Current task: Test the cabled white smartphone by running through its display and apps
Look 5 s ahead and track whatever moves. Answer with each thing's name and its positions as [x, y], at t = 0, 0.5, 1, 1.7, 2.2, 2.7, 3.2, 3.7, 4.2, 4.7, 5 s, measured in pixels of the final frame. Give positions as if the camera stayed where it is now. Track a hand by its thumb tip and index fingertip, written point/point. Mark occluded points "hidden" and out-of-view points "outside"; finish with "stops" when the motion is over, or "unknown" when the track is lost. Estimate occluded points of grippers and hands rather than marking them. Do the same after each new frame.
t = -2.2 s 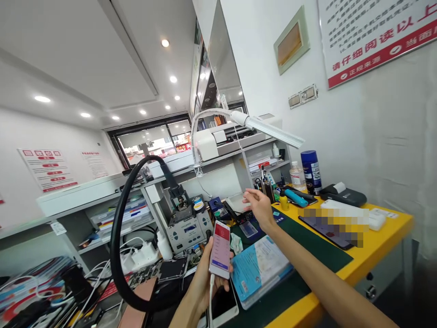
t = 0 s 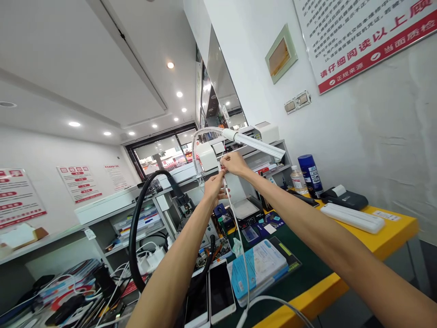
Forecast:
white smartphone: [223, 177] [223, 174] [223, 176] [222, 175] [221, 176] [220, 208] [217, 229] [222, 242] stops
white charging cable: [244, 257] [248, 251] [249, 250] [251, 252] [251, 250] [247, 266] [228, 271] [233, 294] [233, 295] [241, 287] [240, 287]
left hand: [226, 168]/[224, 176] [230, 171]/[227, 175] [227, 172]/[226, 176] [226, 176]/[221, 176] [224, 175]/[224, 177] [217, 202]/[225, 205] [210, 226]/[220, 222] [208, 232]/[225, 233] [210, 237]/[215, 241] [206, 240]/[211, 240] [206, 241]/[212, 241]
right hand: [218, 160]/[221, 164] [218, 162]/[221, 163] [220, 163]/[222, 163] [220, 165]/[222, 164] [221, 164]/[221, 168] [219, 188]/[225, 189] [222, 217]/[216, 228] [224, 231]/[219, 239] [225, 227]/[214, 242] stops

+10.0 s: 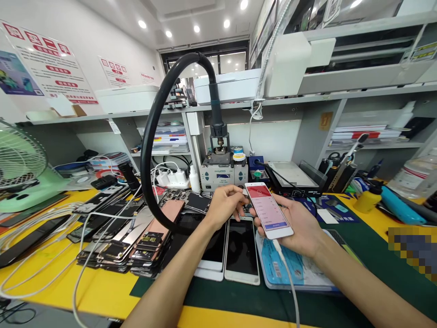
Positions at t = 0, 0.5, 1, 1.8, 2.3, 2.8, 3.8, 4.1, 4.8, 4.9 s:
white charging cable: [291, 280] [305, 281] [308, 279] [279, 280] [279, 278] [280, 279] [293, 279] [306, 281] [321, 275] [320, 275]
left hand: [245, 196]/[246, 196] [242, 190]/[239, 198] [247, 191]/[246, 194] [245, 191]/[244, 195] [242, 189]/[246, 192] [248, 190]/[248, 193] [249, 186]/[254, 195] [251, 187]/[253, 198] [257, 193]/[255, 198] [256, 193]/[254, 197]
right hand: [267, 197]/[251, 201] [270, 196]/[256, 200] [268, 198]/[256, 202] [269, 194]/[249, 197] [271, 192]/[251, 196] [270, 192]/[251, 198] [271, 194]/[253, 199] [270, 195]/[259, 201] [268, 201]/[263, 207] [267, 201]/[262, 207]

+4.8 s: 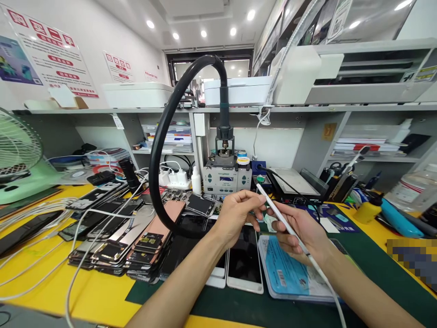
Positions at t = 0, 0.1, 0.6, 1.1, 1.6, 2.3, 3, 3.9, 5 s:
white smartphone: [279, 215] [278, 215] [273, 216] [273, 215] [273, 217] [273, 218] [271, 220] [275, 216] [273, 217]
white charging cable: [328, 285] [328, 285] [292, 289] [291, 291] [294, 294] [296, 297] [298, 301] [298, 293] [298, 287]
left hand: [267, 198]/[264, 203] [265, 198]/[262, 203] [252, 196]/[252, 198] [255, 195]/[251, 203] [252, 196]/[253, 200] [251, 201]/[251, 204] [247, 204]/[246, 205] [248, 192]/[245, 195] [250, 196]/[249, 197]
right hand: [273, 207]/[269, 213] [272, 207]/[268, 212] [275, 200]/[257, 203] [277, 199]/[257, 203] [276, 199]/[256, 205] [276, 198]/[256, 203] [274, 200]/[253, 208] [275, 202]/[258, 205] [273, 203]/[258, 205]

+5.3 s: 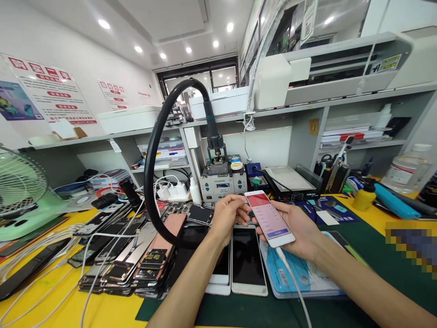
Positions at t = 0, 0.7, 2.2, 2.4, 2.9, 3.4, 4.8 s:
white charging cable: [297, 285] [297, 285] [291, 288] [292, 288] [293, 288] [293, 288] [314, 284]
left hand: [245, 201]/[245, 201] [248, 201]/[251, 208] [248, 203]/[246, 210] [248, 204]/[246, 210] [247, 205]/[246, 211] [245, 205]/[244, 210] [243, 202]/[242, 207]
right hand: [267, 203]/[252, 208] [268, 202]/[253, 207] [268, 201]/[249, 208] [267, 200]/[249, 208] [267, 200]/[249, 208] [268, 202]/[250, 208] [265, 205]/[260, 212]

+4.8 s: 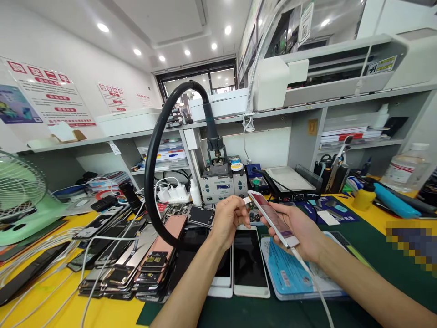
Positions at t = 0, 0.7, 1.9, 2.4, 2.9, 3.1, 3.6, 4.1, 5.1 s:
white charging cable: [317, 285] [317, 285] [305, 289] [305, 288] [305, 288] [304, 288] [304, 288] [309, 287] [338, 286]
left hand: [244, 203]/[243, 208] [244, 204]/[243, 208] [247, 203]/[245, 207] [247, 202]/[245, 209] [248, 203]/[245, 209] [249, 203]/[246, 209] [250, 202]/[246, 209] [250, 196]/[250, 208] [251, 196]/[255, 204]
right hand: [266, 205]/[261, 213] [267, 205]/[257, 210] [267, 204]/[256, 213] [267, 204]/[256, 212] [267, 204]/[255, 211] [267, 203]/[254, 211] [267, 203]/[255, 212] [267, 204]/[258, 211] [263, 219]/[266, 228]

